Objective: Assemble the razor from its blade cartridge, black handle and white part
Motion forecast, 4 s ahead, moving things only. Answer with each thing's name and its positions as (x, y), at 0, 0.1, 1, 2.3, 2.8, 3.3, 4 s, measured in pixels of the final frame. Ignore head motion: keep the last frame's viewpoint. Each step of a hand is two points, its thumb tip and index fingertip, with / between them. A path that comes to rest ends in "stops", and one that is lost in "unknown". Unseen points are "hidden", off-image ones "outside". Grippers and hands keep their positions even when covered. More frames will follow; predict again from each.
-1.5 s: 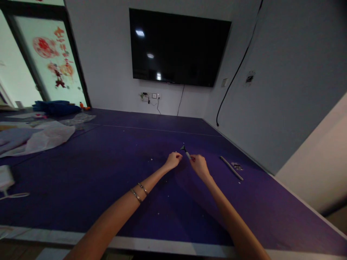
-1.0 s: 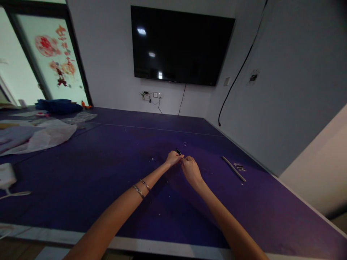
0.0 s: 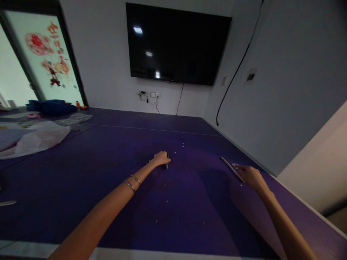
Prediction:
long white toothbrush-like part: (233, 170) (233, 170) (209, 164) (176, 163) stops
bunch of razor blade cartridges: (237, 167) (237, 167) (237, 167) hidden (237, 168) (229, 163) (184, 159)
right hand: (238, 171)/(236, 167) (240, 172)/(238, 169) (210, 168)/(212, 174) (220, 164)/(214, 158) (242, 171)/(234, 166) (229, 165)/(224, 162) (187, 162)/(182, 155)

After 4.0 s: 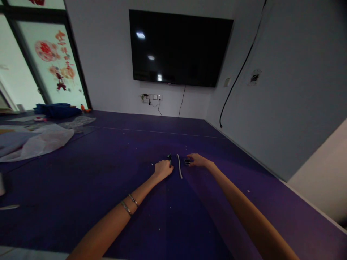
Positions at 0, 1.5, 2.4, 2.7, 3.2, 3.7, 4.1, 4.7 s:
black and silver razor handle: (170, 161) (170, 163) (170, 165) (169, 164) (160, 156) (160, 157) (159, 157) (166, 159)
small dark razor piece: hidden (169, 165) hidden hidden (158, 161) (157, 162) (156, 160) (155, 158)
left hand: (172, 166)/(169, 168) (155, 158)/(154, 154) (173, 160)/(170, 159) (172, 158)/(170, 159) (162, 152)/(163, 156) (161, 152)/(162, 159) (160, 152)/(161, 157) (168, 156)/(171, 157)
right hand: (191, 166)/(185, 157) (206, 165)/(202, 161) stops

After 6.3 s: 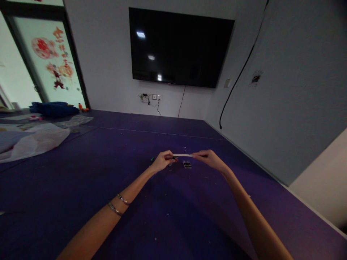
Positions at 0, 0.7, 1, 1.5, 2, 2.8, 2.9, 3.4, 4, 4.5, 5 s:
long white toothbrush-like part: (187, 155) (187, 154) (188, 155) (190, 155) (190, 154) (188, 156) (189, 154) (191, 151) (188, 147) (184, 165) (184, 164)
left hand: (177, 161)/(173, 159) (177, 161)/(173, 159) (177, 161)/(174, 159) (178, 161)/(175, 159) (178, 161)/(175, 159) (178, 162)/(175, 160) (177, 162)/(175, 159) (178, 161)/(175, 159) (171, 152)/(173, 153) (172, 157)/(173, 155) (174, 158)/(174, 156)
right hand: (195, 156)/(191, 156) (195, 155)/(191, 154) (196, 156)/(192, 154) (196, 157)/(193, 156) (197, 157)/(193, 155) (196, 157)/(193, 155) (196, 156)/(193, 154) (198, 153)/(194, 152) (192, 154)/(189, 148) (186, 170)/(185, 163) (182, 170)/(183, 162)

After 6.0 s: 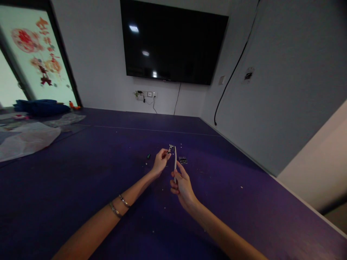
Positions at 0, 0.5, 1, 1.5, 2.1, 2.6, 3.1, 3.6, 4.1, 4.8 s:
long white toothbrush-like part: (176, 163) (179, 164) (183, 148) (186, 148) (185, 152) (184, 153) (187, 150) (188, 144) (176, 152) (172, 161)
right hand: (174, 168)/(175, 161) (177, 169)/(178, 160) (182, 160)/(182, 150) (190, 147)/(192, 158) (189, 151)/(190, 160) (188, 152)/(189, 161) (191, 151)/(192, 160) (192, 143)/(191, 153) (175, 157)/(174, 160) (171, 164)/(170, 169)

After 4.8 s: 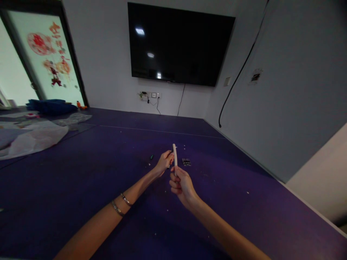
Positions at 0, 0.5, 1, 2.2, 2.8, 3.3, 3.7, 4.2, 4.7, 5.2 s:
long white toothbrush-like part: (176, 162) (177, 163) (177, 164) (181, 152) (182, 152) (180, 152) (183, 150) (185, 144) (185, 150) (185, 154)
right hand: (175, 166)/(174, 170) (175, 167)/(174, 171) (176, 168)/(174, 172) (182, 151)/(185, 158) (183, 152)/(186, 159) (181, 152)/(184, 157) (183, 150)/(186, 156) (188, 147)/(183, 144) (190, 153)/(185, 148) (189, 155)/(184, 151)

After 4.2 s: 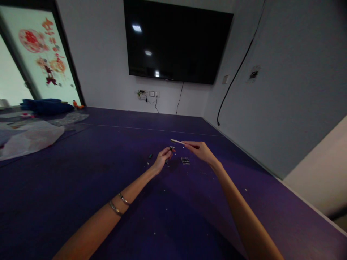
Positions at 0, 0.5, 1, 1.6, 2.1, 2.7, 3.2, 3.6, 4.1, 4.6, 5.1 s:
long white toothbrush-like part: (183, 143) (184, 149) (184, 153) (185, 145) (173, 165) (176, 164) (183, 157) (183, 168) stops
left hand: (173, 151)/(175, 152) (172, 152)/(175, 153) (171, 151)/(174, 152) (170, 150)/(173, 150) (171, 152)/(171, 155) (172, 151)/(172, 154) (166, 144)/(168, 147) (167, 145)/(169, 147) (168, 146)/(170, 148) (169, 147)/(170, 150) (170, 149)/(172, 151)
right hand: (186, 146)/(181, 143) (189, 151)/(183, 147) (188, 154)/(183, 150) (185, 151)/(183, 146) (172, 160)/(173, 164) (174, 160)/(174, 164) (183, 152)/(181, 152) (181, 163)/(182, 165) (181, 166)/(182, 167) (188, 158)/(188, 159) (187, 160)/(185, 160)

